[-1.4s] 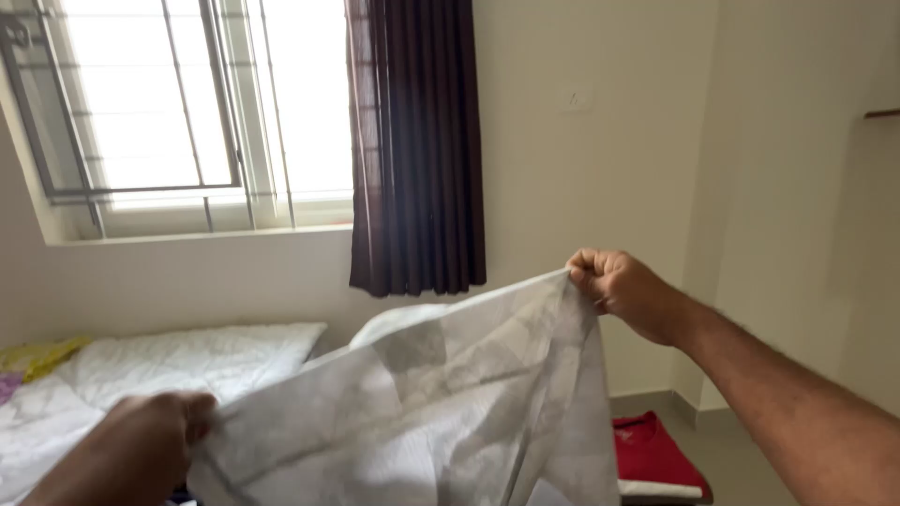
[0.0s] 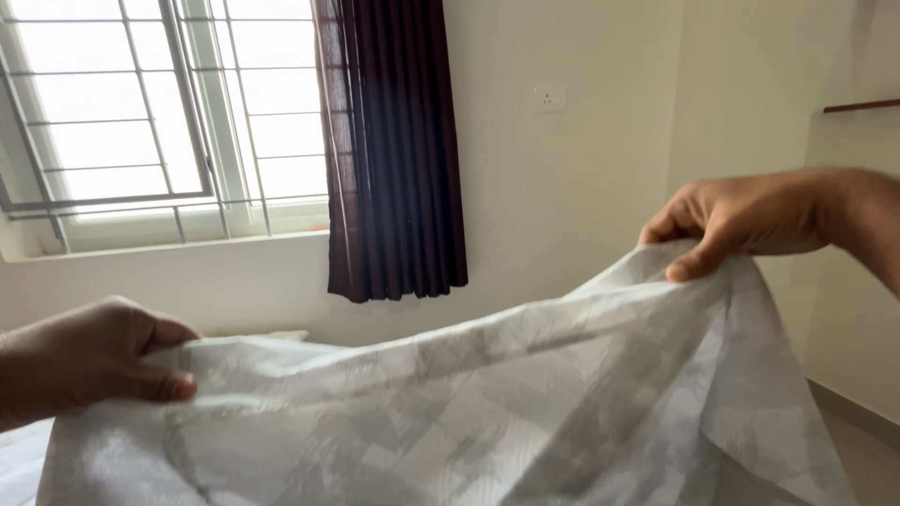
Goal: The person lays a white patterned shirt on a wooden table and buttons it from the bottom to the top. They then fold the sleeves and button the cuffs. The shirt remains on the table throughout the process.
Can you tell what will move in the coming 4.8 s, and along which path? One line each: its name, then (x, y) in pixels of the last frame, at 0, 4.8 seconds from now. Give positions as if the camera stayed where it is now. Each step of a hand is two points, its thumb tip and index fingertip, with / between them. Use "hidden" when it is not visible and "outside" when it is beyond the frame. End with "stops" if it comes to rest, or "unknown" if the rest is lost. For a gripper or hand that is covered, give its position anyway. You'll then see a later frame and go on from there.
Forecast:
white patterned shirt: (464, 429) outside
right hand: (662, 283)/(650, 274) outside

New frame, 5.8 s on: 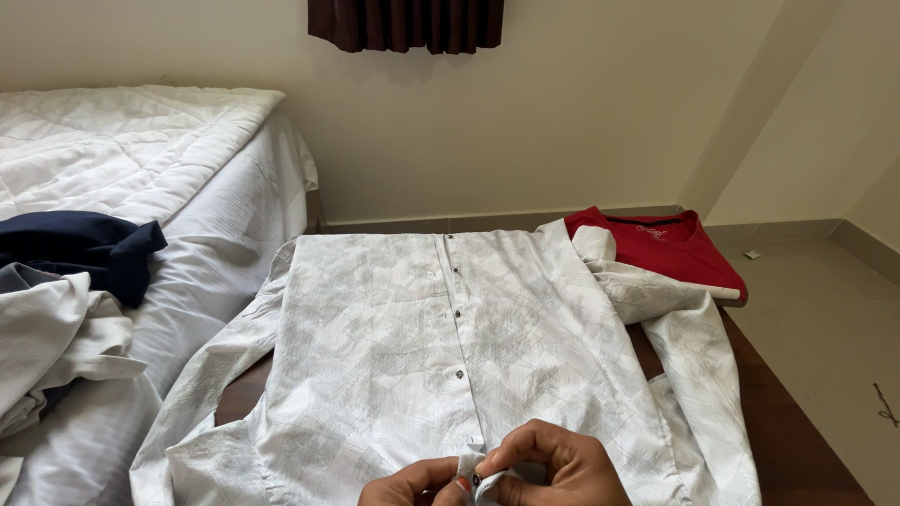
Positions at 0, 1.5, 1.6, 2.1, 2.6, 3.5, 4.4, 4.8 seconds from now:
left hand: (458, 473)/(462, 459) (464, 481)/(474, 458) (467, 477)/(479, 455) (476, 464)/(475, 439) (479, 464)/(481, 456) (446, 444)/(414, 392) (473, 467)/(452, 461) (435, 431)/(440, 472)
right hand: (494, 481)/(490, 459) (491, 479)/(493, 443) (489, 475)/(490, 451) (493, 461)/(492, 440) (495, 455)/(496, 434) (502, 457)/(499, 434) (614, 466)/(613, 450) outside/(620, 489)

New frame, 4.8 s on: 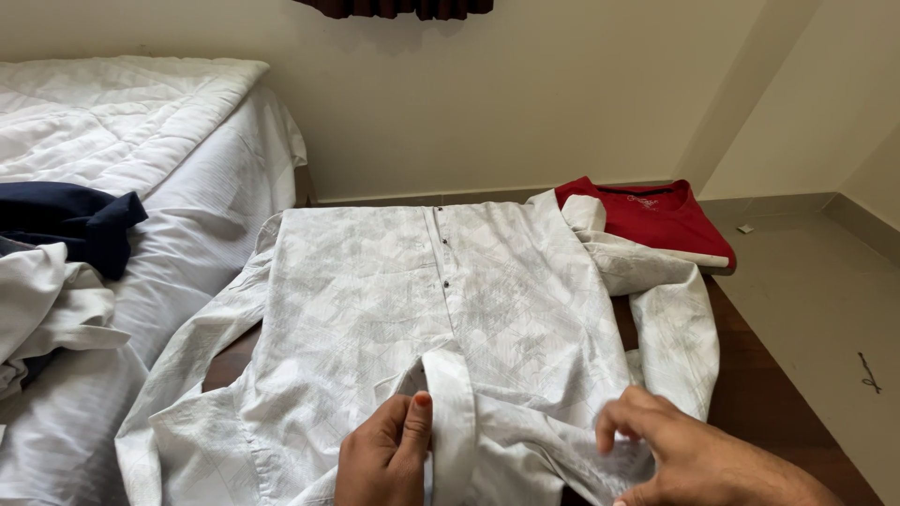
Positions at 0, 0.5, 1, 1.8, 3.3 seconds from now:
white patterned shirt: (442, 326) (447, 325) (438, 339) (430, 336) (427, 338)
left hand: (423, 400)/(428, 439) (289, 500)/(302, 490) (204, 480)/(193, 468) (197, 460)/(189, 437) (172, 441)/(160, 442)
right hand: outside/(603, 452) outside/(610, 474) (655, 500)/(658, 493) outside/(590, 486) (609, 421)/(602, 405)

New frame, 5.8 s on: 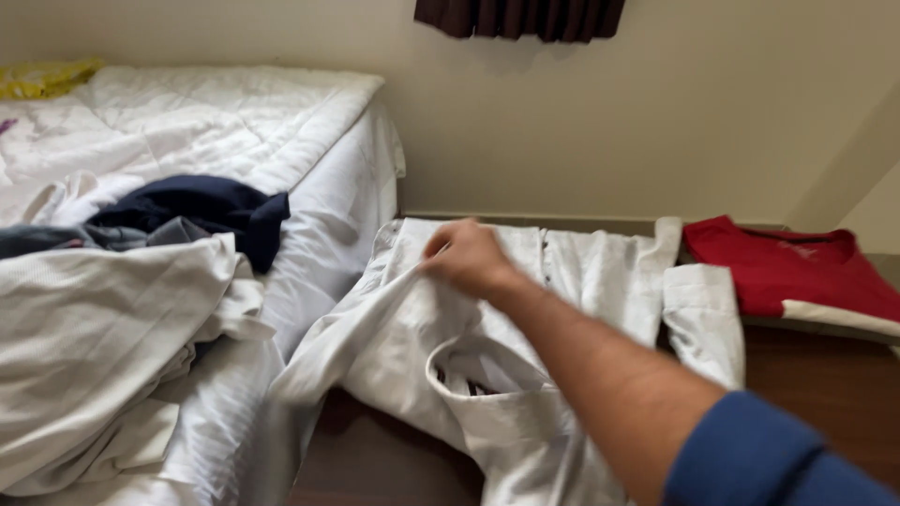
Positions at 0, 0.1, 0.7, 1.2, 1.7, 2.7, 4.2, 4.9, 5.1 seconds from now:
white patterned shirt: (506, 358) (489, 333) (593, 260) (666, 243) outside outside (579, 291) (556, 311) (558, 313)
right hand: (426, 267)/(429, 257) (458, 237)/(458, 227) (799, 44)/(774, 19) outside unknown

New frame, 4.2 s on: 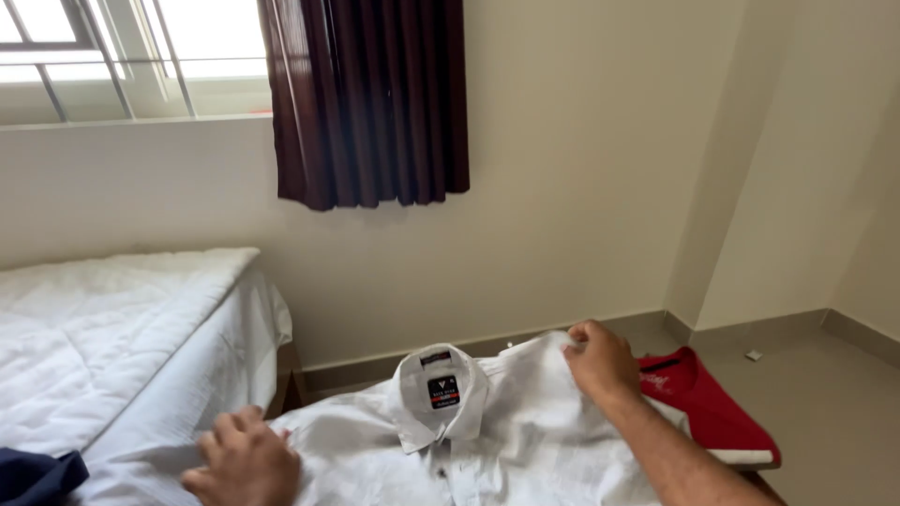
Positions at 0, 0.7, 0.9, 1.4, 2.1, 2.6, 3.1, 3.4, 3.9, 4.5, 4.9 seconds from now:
white patterned shirt: (464, 464) (463, 475) (464, 477) (465, 486) (464, 494) (460, 495) (459, 491) (460, 491) (471, 497) (469, 500) (463, 502)
left hand: (279, 427)/(265, 423) outside outside outside outside outside outside/(471, 502) outside/(473, 501) outside (451, 446)/(444, 451) (450, 420)/(450, 408)
right hand: (562, 348)/(570, 339) (486, 501)/(484, 489) (483, 499)/(480, 488) outside outside outside outside (477, 505)/outside (491, 478)/(496, 491) (480, 500)/(478, 486) outside/(481, 490)

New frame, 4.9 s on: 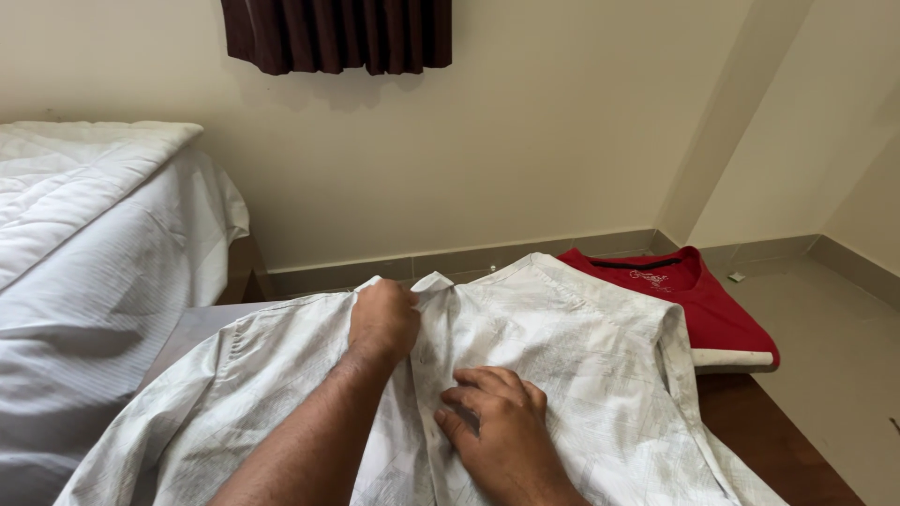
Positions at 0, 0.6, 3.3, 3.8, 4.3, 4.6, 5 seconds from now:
white patterned shirt: (422, 408) (405, 429) (461, 459) (461, 456) stops
left hand: (413, 312)/(414, 298) (344, 396)/(327, 371) unknown
right hand: (442, 418)/(446, 395) (431, 423)/(435, 402) (477, 498)/(484, 487) outside/(486, 477) (481, 484)/(488, 485) (481, 491)/(482, 480) (476, 483)/(480, 483)

